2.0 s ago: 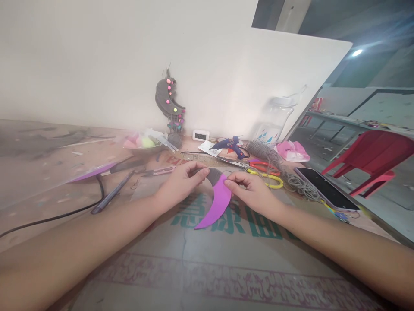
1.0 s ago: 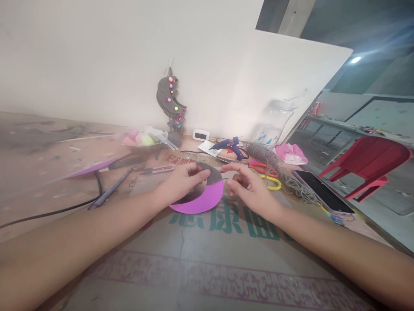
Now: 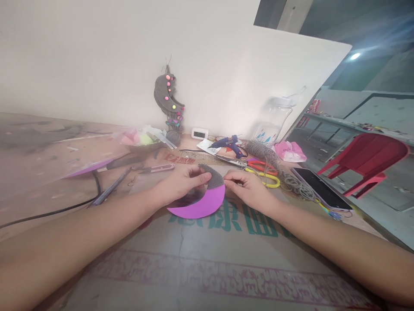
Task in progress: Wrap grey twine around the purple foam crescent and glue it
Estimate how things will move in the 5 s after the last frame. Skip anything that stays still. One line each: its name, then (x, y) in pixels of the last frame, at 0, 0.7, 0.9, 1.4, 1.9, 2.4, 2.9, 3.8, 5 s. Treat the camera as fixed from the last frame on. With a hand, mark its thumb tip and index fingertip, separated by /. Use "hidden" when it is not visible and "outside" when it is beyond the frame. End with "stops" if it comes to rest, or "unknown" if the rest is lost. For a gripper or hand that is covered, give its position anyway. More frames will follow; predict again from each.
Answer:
purple foam crescent partly wrapped in grey twine: (215, 194) (216, 180) (234, 160) (220, 173) (221, 171) (224, 174) (222, 173) (218, 165) (218, 164)
dark blue hot glue gun: (228, 143) (228, 143) (228, 143) (228, 143) (228, 143) (229, 142) (231, 139) (247, 180) (245, 181)
left hand: (213, 174)/(205, 186) (207, 164)/(204, 167) (202, 157)/(197, 169) (209, 167)/(207, 183) (205, 167)/(198, 178) (207, 168)/(200, 180) (206, 168)/(200, 180) (201, 163)/(196, 174) (200, 162)/(197, 174)
right hand: (223, 181)/(222, 189) (222, 180)/(225, 187) (236, 165)/(242, 170) (229, 181)/(231, 183) (243, 167)/(244, 175) (241, 153)/(240, 143) (227, 148)/(228, 144) (234, 188)/(237, 184) (233, 187)/(242, 187)

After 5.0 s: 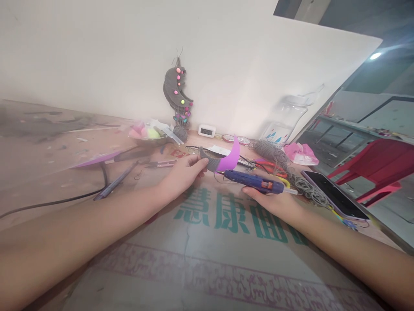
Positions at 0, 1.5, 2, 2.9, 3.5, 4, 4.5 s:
right hand: (242, 188)/(251, 188) (241, 188)/(248, 182) (241, 187)/(247, 179) (246, 184)/(249, 176) (246, 183)/(251, 181) (246, 182)/(250, 180) (246, 180)/(250, 177)

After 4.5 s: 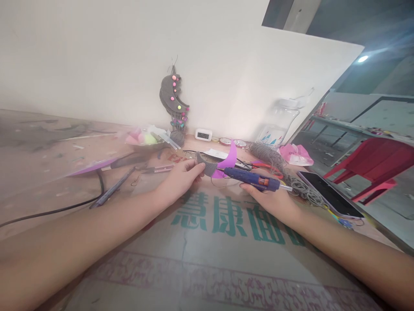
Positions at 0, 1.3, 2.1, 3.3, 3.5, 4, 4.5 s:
purple foam crescent partly wrapped in grey twine: (225, 164) (224, 169) (225, 173) (222, 160) (221, 157) (222, 165) (226, 176)
dark blue hot glue gun: (252, 178) (254, 175) (268, 143) (238, 144) stops
left hand: (206, 165)/(200, 176) (206, 166)/(200, 178) (208, 167)/(201, 178) (209, 166)/(204, 173) (209, 166)/(205, 172) (209, 168)/(201, 176) (211, 175)/(208, 180)
right hand: (242, 183)/(247, 180) (242, 179)/(246, 173) (263, 147)/(258, 155) (247, 156)/(242, 153) (226, 184)/(225, 169) (212, 189)/(218, 190) (237, 161)/(236, 163)

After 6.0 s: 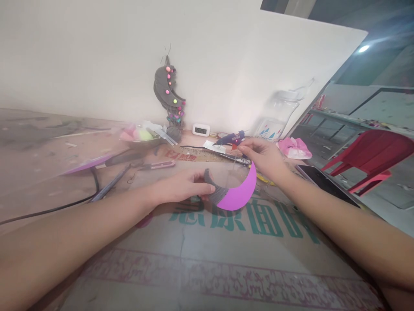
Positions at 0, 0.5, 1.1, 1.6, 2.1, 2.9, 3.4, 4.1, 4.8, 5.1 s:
purple foam crescent partly wrapped in grey twine: (234, 198) (230, 182) (229, 177) (230, 180) (231, 181) (232, 169) (233, 174) stops
left hand: (217, 190)/(214, 193) (210, 165)/(204, 175) (210, 163)/(200, 173) (212, 167)/(204, 177) (213, 168)/(206, 179) (209, 168)/(207, 167) (214, 171)/(208, 170) (210, 172)/(210, 168) (209, 170)/(210, 171) (208, 170)/(209, 173)
right hand: (241, 147)/(239, 148) (241, 145)/(233, 141) (224, 174)/(220, 166) (223, 169)/(222, 172) (224, 167)/(222, 168) (219, 175)/(214, 187) (220, 182)/(213, 183) (221, 181)/(214, 183) (220, 183)/(213, 179) (221, 182)/(211, 180)

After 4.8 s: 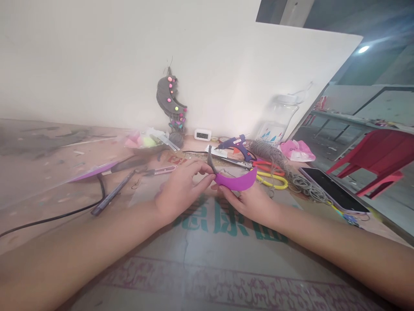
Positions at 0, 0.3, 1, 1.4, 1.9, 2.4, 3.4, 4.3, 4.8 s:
purple foam crescent partly wrapped in grey twine: (235, 182) (235, 179) (230, 171) (235, 195) (222, 191) (225, 189) (227, 189) (226, 194) (227, 195)
small pink thread snips: (161, 170) (161, 170) (161, 170) (161, 170) (161, 170) (185, 173) (235, 180) (233, 188) (233, 188)
left hand: (211, 175)/(212, 176) (210, 175)/(211, 178) (208, 165)/(204, 171) (217, 179)/(212, 186) (212, 179)/(204, 185) (213, 177)/(205, 185) (215, 174)/(208, 184) stops
right hand: (222, 188)/(215, 184) (223, 187)/(213, 185) (223, 177)/(219, 191) (258, 140)/(257, 147) unknown

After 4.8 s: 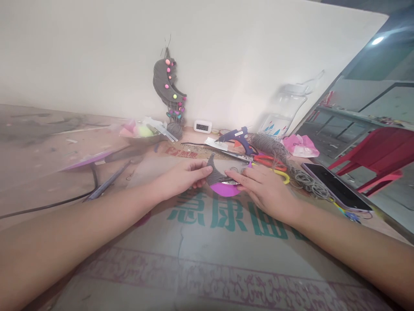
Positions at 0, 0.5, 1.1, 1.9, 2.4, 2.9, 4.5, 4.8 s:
purple foam crescent partly wrapped in grey twine: (226, 188) (225, 189) (228, 185) (227, 186) (227, 184) hidden (234, 193) (235, 193)
dark blue hot glue gun: (237, 136) (237, 136) (237, 136) (237, 136) (237, 136) (237, 136) (220, 132) (222, 131)
small pink thread snips: (233, 182) (233, 182) (238, 174) (235, 179) (238, 175) (120, 162) stops
right hand: (241, 185)/(226, 174) (241, 185)/(226, 174) (244, 183)/(232, 166) (244, 182)/(230, 170) (245, 183)/(234, 167) (167, 143)/(158, 126) (222, 140)/(224, 139) (226, 138)/(225, 136)

